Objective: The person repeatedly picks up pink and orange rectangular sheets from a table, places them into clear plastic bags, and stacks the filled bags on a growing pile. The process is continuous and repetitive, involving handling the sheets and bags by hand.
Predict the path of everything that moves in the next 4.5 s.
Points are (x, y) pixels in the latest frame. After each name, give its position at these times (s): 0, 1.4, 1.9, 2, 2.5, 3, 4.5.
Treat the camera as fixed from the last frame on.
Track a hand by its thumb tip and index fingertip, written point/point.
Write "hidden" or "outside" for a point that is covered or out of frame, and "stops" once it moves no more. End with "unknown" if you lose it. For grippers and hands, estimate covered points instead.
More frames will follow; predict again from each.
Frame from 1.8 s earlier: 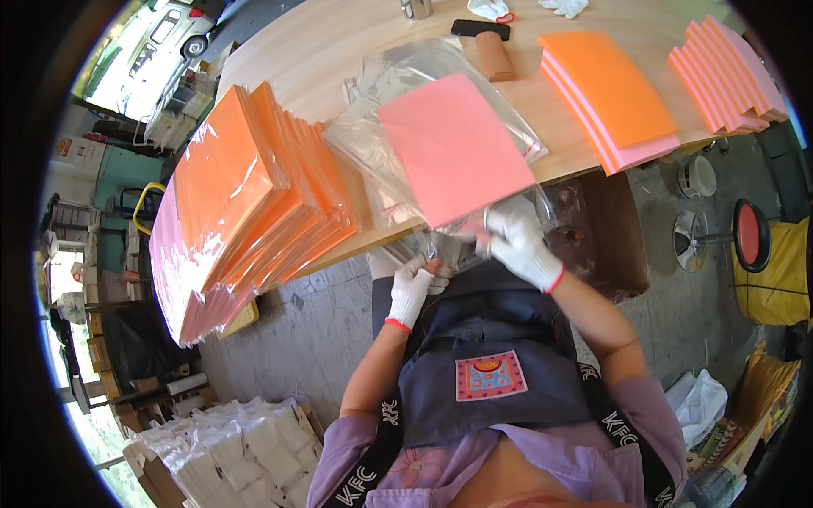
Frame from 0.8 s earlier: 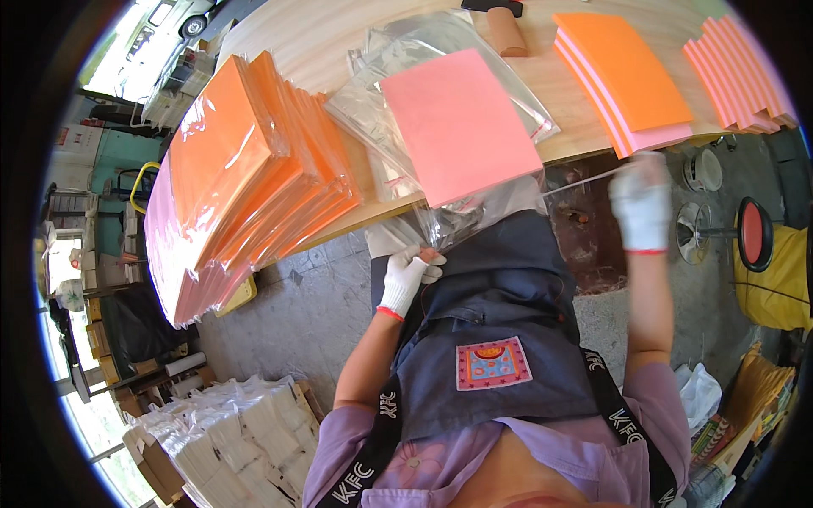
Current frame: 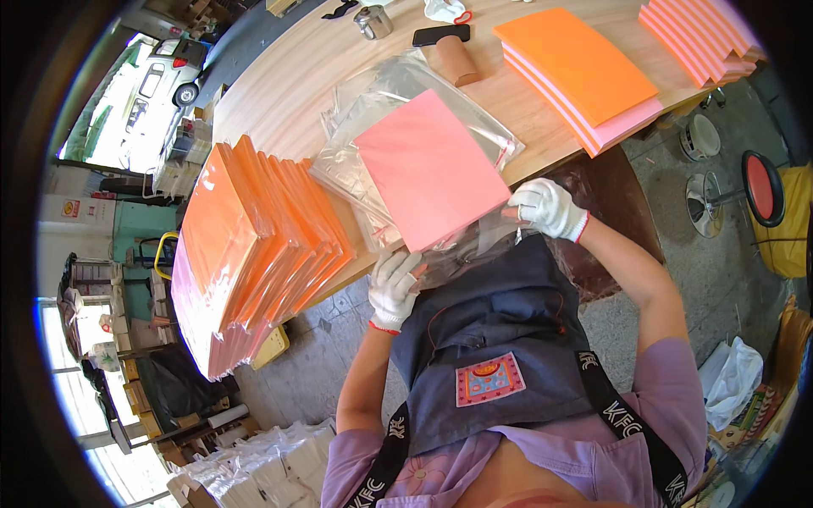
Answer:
pink sheets in clear bag: (431, 170) (426, 181) (169, 307) (157, 317) (186, 307) stops
orange sheets: (577, 63) (577, 63) (577, 63) (577, 63) (577, 63) (577, 63) (533, 163)
left hand: (422, 279)/(419, 273) (399, 253)/(392, 240) (180, 386)/(179, 363) (168, 384)/(171, 364) (193, 358)/(205, 357) (281, 364)/(261, 354) (410, 199)/(406, 191)
right hand: (519, 222)/(509, 213) (518, 194)/(507, 186) (201, 277)/(217, 268) (177, 293)/(194, 284) (193, 327)/(192, 311) (610, 124)/(605, 129) (628, 167)/(611, 158)

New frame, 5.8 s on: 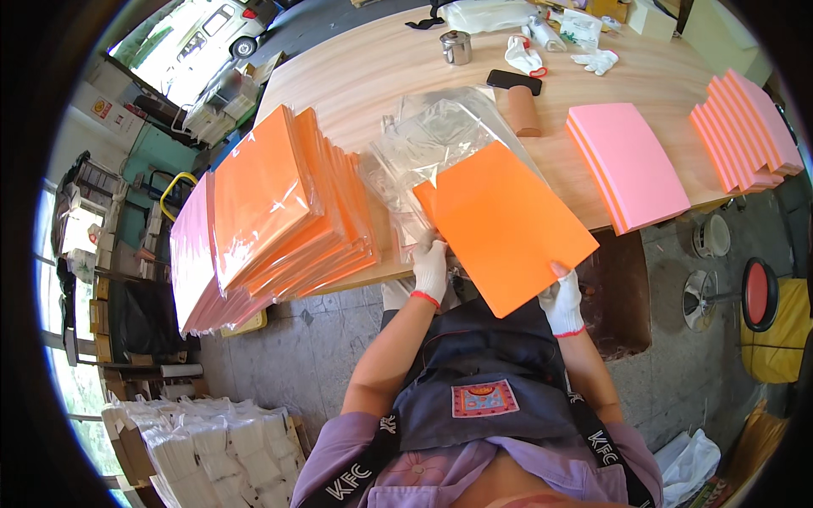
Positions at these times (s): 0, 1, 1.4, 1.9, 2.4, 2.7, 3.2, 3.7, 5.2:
orange sheets: (508, 226) (494, 240) (496, 239) (483, 220) (465, 190) (458, 194) (451, 192) (457, 195) (462, 233)
clear plastic bag: (445, 171) (471, 220) (492, 236) (483, 228) (470, 208) (463, 212) (454, 211) (461, 213) (461, 234)
left hand: (443, 243)/(442, 225) (449, 296)/(460, 292) (463, 316)/(475, 309) (452, 307)/(457, 312) (451, 310)/(452, 317) (441, 299)/(444, 301) (430, 299)/(438, 307) (427, 304)/(435, 306) (407, 285)/(416, 293)
right hand: (556, 262)/(551, 254) (536, 292)/(531, 287) (533, 292)/(527, 290) (509, 267)/(505, 268) (499, 239)/(503, 227) (471, 301)/(462, 294) (467, 269)/(459, 256) (444, 315)/(447, 309) (535, 254)/(537, 268)

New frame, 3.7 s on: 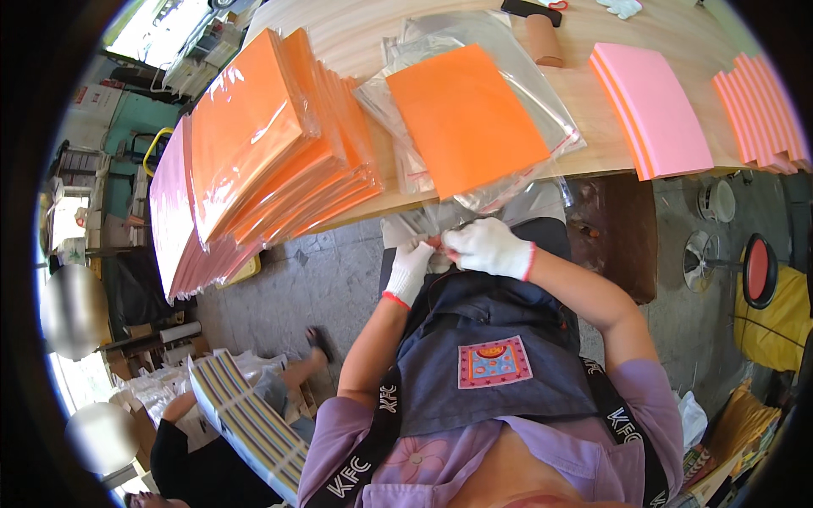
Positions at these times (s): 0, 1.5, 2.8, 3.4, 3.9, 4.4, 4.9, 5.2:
orange sheets: (466, 121) (472, 163) (245, 112) (223, 118) stops
clear plastic bag: (473, 140) (472, 163) (243, 112) (227, 122) stops
left hand: (433, 240)/(440, 242) (410, 220)/(420, 228) (202, 206)/(202, 192) (234, 279)/(213, 267) (427, 270)/(431, 256) (438, 272)/(441, 259) (440, 273)/(444, 259) (446, 275)/(450, 260)
right hand: (453, 253)/(457, 247) (552, 189)/(553, 204) (374, 79)/(365, 84) (463, 136)/(460, 132) (659, 169)/(674, 152) (662, 166)/(675, 152) (666, 167)/(677, 152) (668, 163)/(675, 150)

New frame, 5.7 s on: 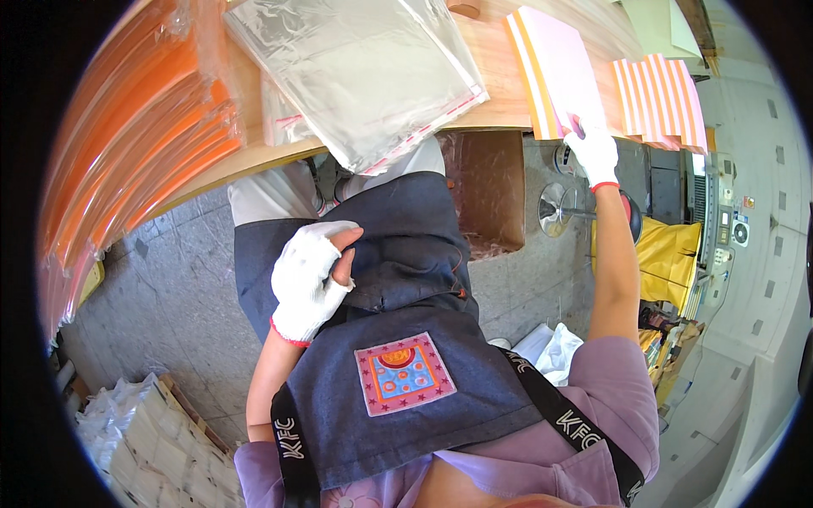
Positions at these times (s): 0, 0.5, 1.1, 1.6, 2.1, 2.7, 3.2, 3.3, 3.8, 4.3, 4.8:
pink sheets: (561, 70) (575, 77) (597, 83) (597, 88) (598, 90) (598, 89) (606, 85) (604, 83) (574, 75) (566, 121) (474, 172)
clear plastic bag: (358, 71) (358, 71) (358, 71) (358, 71) (358, 71) (358, 71) (358, 71) (358, 71) (358, 71) (358, 37) (379, 21)
left hand: (349, 252)/(359, 233) (489, 194)/(502, 174) (538, 112)/(557, 105) (537, 106)/(557, 106) (538, 104)/(556, 105) (539, 102)/(557, 102) (547, 110)/(564, 99) (550, 111)/(561, 98) (423, 129)/(415, 88) (334, 105)/(341, 89) (310, 104)/(322, 82)
right hand: (567, 132)/(576, 118) (566, 134)/(570, 116) (558, 138)/(566, 123) (560, 139)/(567, 125) (561, 139)/(569, 121) (561, 136)/(574, 119) (585, 134)/(592, 128) (601, 136)/(589, 132) (593, 120)/(583, 112) (605, 174)/(585, 152) (532, 190)/(505, 174)

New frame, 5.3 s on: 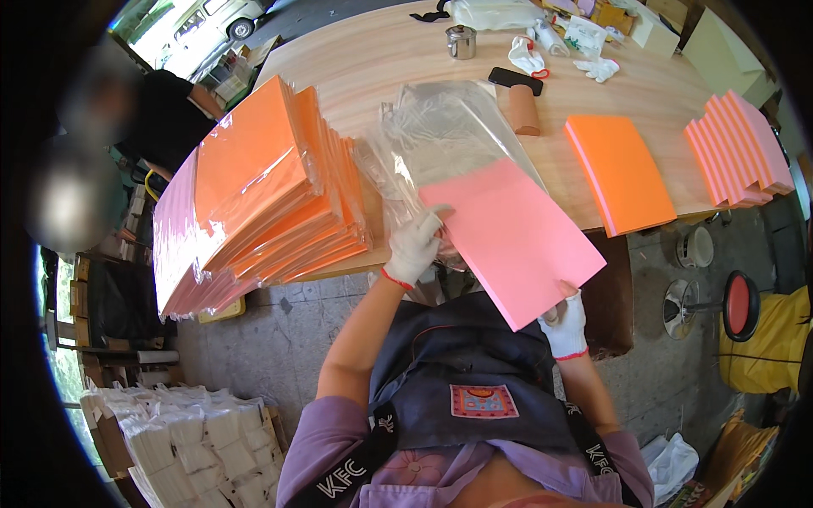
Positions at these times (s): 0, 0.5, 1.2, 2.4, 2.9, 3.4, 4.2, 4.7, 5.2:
pink sheets: (511, 239) (488, 212) (482, 226) (467, 180) (467, 186) (473, 191) (467, 211) (465, 235) (468, 232)
clear plastic bag: (460, 171) (463, 191) (482, 229) (466, 198) (470, 205) (476, 211) (469, 221) (465, 235) (468, 232)
left hand: (430, 226)/(441, 207) (445, 253)/(453, 243) (464, 305)/(466, 311) (428, 291)/(431, 297) (423, 293)/(431, 298) (412, 297)/(412, 293) (415, 297)/(414, 295) (411, 282)/(413, 276) (426, 278)/(420, 281)
right hand: (560, 283)/(553, 276) (531, 253)/(530, 243) (505, 278)/(502, 274) (443, 255)/(433, 247) (436, 298)/(444, 293) (632, 309)/(634, 308) (525, 281)/(526, 275) (528, 265)/(523, 265) (528, 247)/(523, 251)

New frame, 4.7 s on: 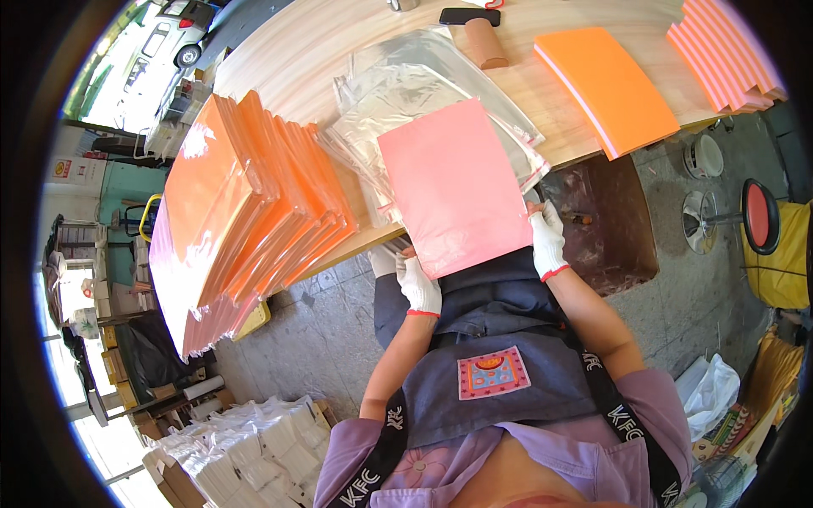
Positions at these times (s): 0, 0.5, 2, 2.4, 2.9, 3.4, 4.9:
pink sheets: (455, 188) (455, 185) (168, 277) (168, 277) hidden hidden hidden
clear plastic bag: (455, 188) (455, 185) (168, 277) (168, 277) hidden hidden hidden
orange sheets: (608, 89) (608, 89) (608, 89) (608, 89) (604, 85) (594, 79) (597, 79)
left hand: (410, 251)/(412, 244) (421, 245)/(417, 249) (192, 357)/(183, 355) (353, 311)/(338, 301) (424, 289)/(418, 273) stops
right hand: (529, 204)/(524, 206) (523, 186)/(520, 192) (310, 253)/(321, 256) (621, 143)/(635, 125) (625, 145)/(637, 133) (623, 141)/(639, 136) (629, 141)/(642, 128)

